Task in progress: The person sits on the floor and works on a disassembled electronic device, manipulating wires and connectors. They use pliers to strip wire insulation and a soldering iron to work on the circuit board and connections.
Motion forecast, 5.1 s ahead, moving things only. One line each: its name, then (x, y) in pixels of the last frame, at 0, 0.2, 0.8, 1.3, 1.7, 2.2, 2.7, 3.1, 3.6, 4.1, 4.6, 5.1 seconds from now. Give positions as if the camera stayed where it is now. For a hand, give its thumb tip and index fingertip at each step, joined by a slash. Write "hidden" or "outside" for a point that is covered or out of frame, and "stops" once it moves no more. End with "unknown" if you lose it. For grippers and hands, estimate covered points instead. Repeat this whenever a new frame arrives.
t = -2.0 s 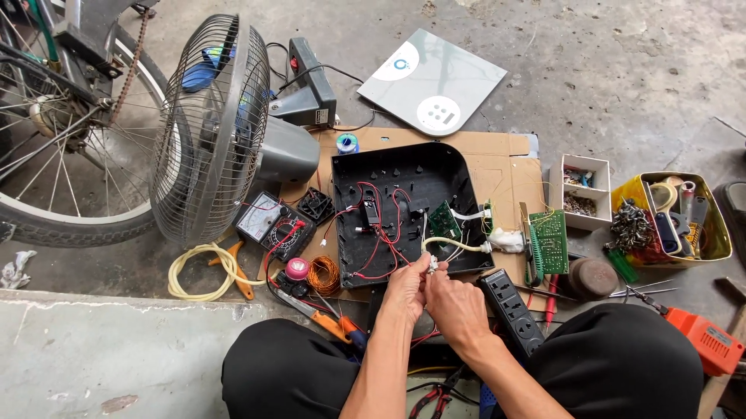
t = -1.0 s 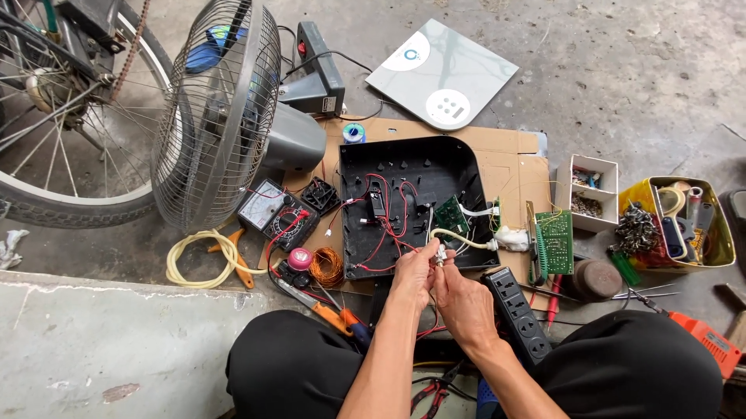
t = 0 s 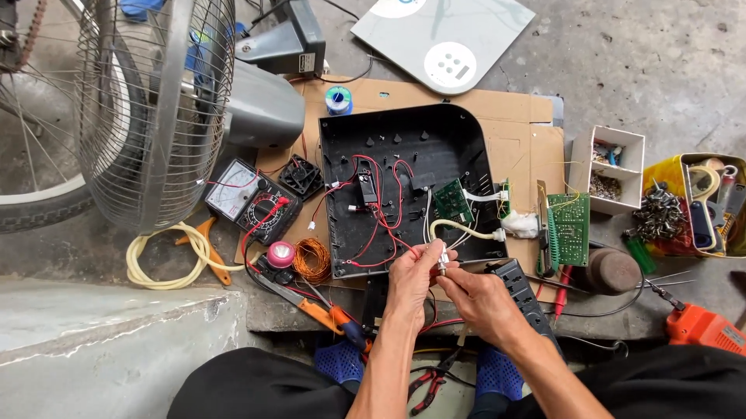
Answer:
small metal valve with cream tubing: (443, 260) (443, 260) (445, 259) (452, 259) (457, 257) (459, 251) (443, 237) (425, 232) (424, 234) (418, 233) (433, 241) (432, 242)
left hand: (440, 241)/(443, 249) (444, 241)/(447, 246) (448, 240)/(449, 247) (455, 238)/(455, 246) (461, 238)/(464, 240) (458, 234)/(463, 239) (431, 217)/(451, 233) (413, 212)/(439, 254) (418, 239)/(411, 231) (411, 238)/(407, 234) (426, 252)/(424, 246) (427, 249)/(422, 248)
right hand: (441, 282)/(458, 297) (444, 281)/(456, 293) (449, 277)/(464, 285) (455, 274)/(465, 293) (460, 270)/(473, 283) (461, 267)/(466, 276) (468, 250)/(464, 240) (425, 245)/(421, 227) (420, 245)/(419, 229) (422, 251)/(424, 231) (429, 250)/(425, 232) (429, 253)/(424, 232)

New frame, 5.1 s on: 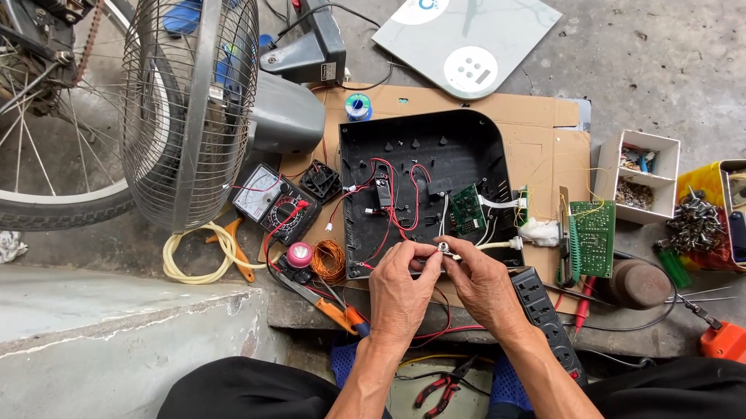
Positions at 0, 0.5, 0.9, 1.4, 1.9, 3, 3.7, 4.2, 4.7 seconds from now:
left hand: (439, 257)/(434, 255) (436, 254)/(434, 252) (432, 254)/(437, 250) (429, 254)/(430, 248) (427, 253)/(430, 248) (424, 247)/(427, 240) (432, 258)/(430, 241) (429, 253)/(430, 248) (429, 255)/(433, 249)
right hand: (443, 260)/(438, 239) (442, 259)/(435, 242) (442, 265)/(433, 246) (441, 261)/(438, 246) (435, 271)/(435, 258) (430, 267)/(435, 253) (434, 268)/(437, 256) (437, 267)/(441, 247) (436, 269)/(442, 252)

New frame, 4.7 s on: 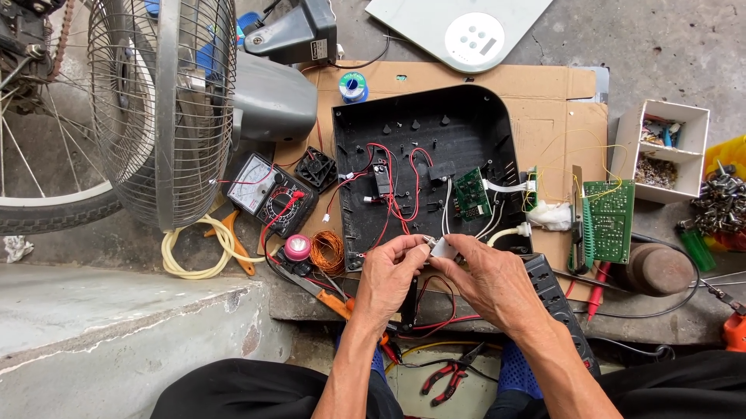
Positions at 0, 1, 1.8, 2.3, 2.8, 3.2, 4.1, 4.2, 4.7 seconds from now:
small metal valve with cream tubing: (442, 248) (446, 240) (445, 243) (446, 246) (451, 255) (451, 272) (441, 271) stops
left hand: (428, 248)/(433, 241) (430, 241)/(425, 238) (436, 246)/(434, 239) (446, 250)/(440, 242) (442, 264)/(443, 263) (440, 284)/(444, 280) (431, 293)/(433, 287) stops
right hand: (437, 262)/(442, 244) (439, 255)/(450, 237) (437, 256)/(446, 237) (440, 253)/(448, 240) (445, 276)/(458, 243) (462, 262)/(445, 281) (449, 271)/(438, 260) stops

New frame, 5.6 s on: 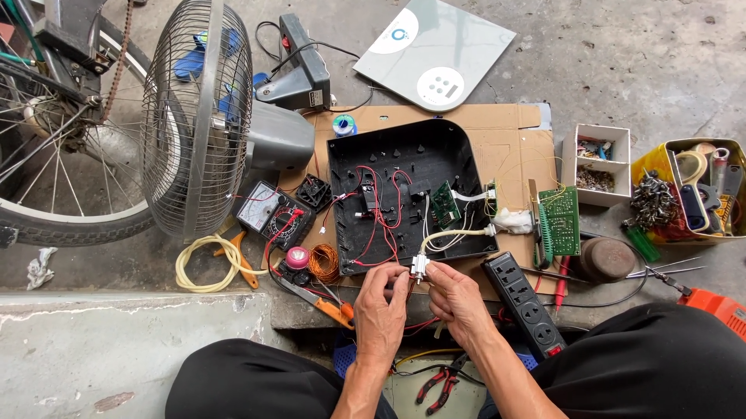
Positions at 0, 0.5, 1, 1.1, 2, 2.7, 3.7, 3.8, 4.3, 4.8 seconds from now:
small metal valve with cream tubing: (420, 267) (415, 267) (415, 266) (415, 266) (415, 266) (415, 266) (419, 256) (419, 251) (409, 220) (411, 214)
left hand: (404, 277)/(407, 273) (411, 285)/(409, 287) (411, 283)/(414, 285) (408, 282)/(414, 283) (408, 281)/(414, 283) (407, 284)/(414, 284) (408, 270)/(412, 258) (408, 260)/(408, 253) (399, 226)/(398, 222) (400, 211)/(403, 211)
right hand: (427, 267)/(416, 262) (420, 269)/(413, 265) (420, 269)/(412, 265) (420, 269)/(413, 266) (420, 268)/(412, 266) (420, 268)/(412, 266) (427, 257)/(426, 253) (432, 244)/(430, 252) (422, 227)/(423, 212) (407, 227)/(410, 220)

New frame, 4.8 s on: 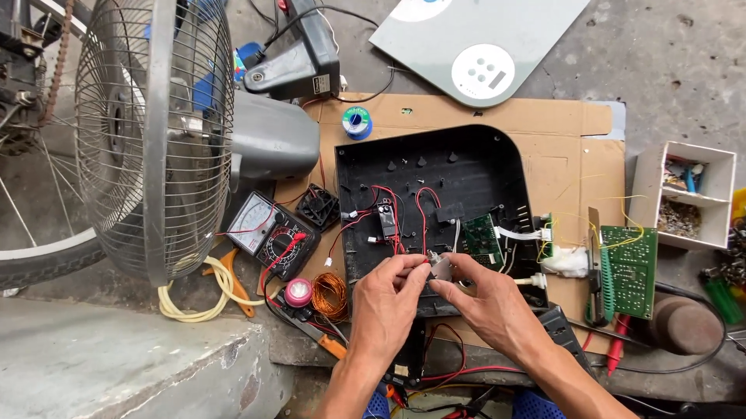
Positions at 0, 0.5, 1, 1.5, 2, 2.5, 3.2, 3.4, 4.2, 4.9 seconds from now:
small metal valve with cream tubing: (441, 268) (441, 265) (448, 265) (455, 265) (456, 264) (453, 276) (452, 295) (448, 284) (437, 262) (434, 263)
red test lead with alligator clip: (424, 267) (429, 266) (438, 270) (444, 268) (444, 265) (436, 271) (435, 289) (431, 276) (420, 256) (420, 255)
left hand: (427, 269)/(430, 263) (430, 271)/(434, 267) (443, 279)/(444, 271) (438, 277)/(450, 265) (436, 273)/(442, 276) (431, 276)/(433, 288) (432, 298)/(437, 298) (429, 286)/(427, 283) (425, 262)/(416, 264) (419, 271)/(418, 262)
right hand: (434, 286)/(436, 267) (437, 283)/(439, 271) (446, 284)/(449, 279) (449, 282)/(451, 266) (447, 283)/(457, 269) (450, 298)/(466, 259) outside outside outside outside

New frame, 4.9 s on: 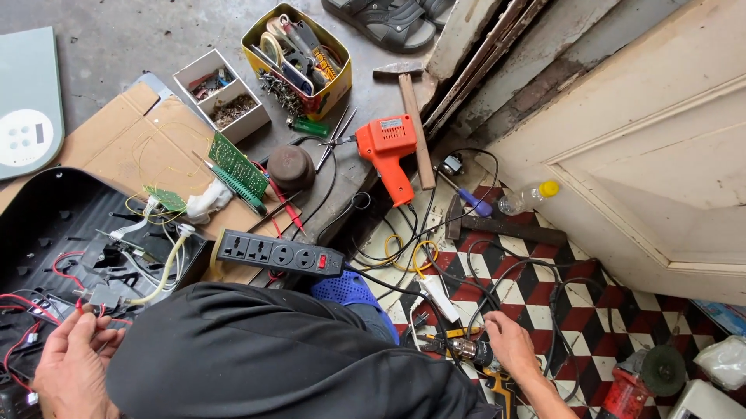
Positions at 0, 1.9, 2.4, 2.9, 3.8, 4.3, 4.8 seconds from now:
small metal valve with cream tubing: (106, 296) (87, 299) (90, 304) (83, 305) (61, 305) (54, 311) (48, 315)
red test lead with alligator clip: (79, 305) (67, 303) (67, 314) (67, 313) (52, 323) (44, 325) (42, 329)
yellow-handled pliers: (455, 334) hidden hidden hidden (34, 343) (26, 347) (34, 342)
left hand: (92, 315)/(91, 309) (67, 313)/(89, 307) (66, 318)/(88, 313) (75, 324)/(77, 309) (55, 334)/(61, 329) (44, 333)/(64, 329) (51, 333)/(55, 335)

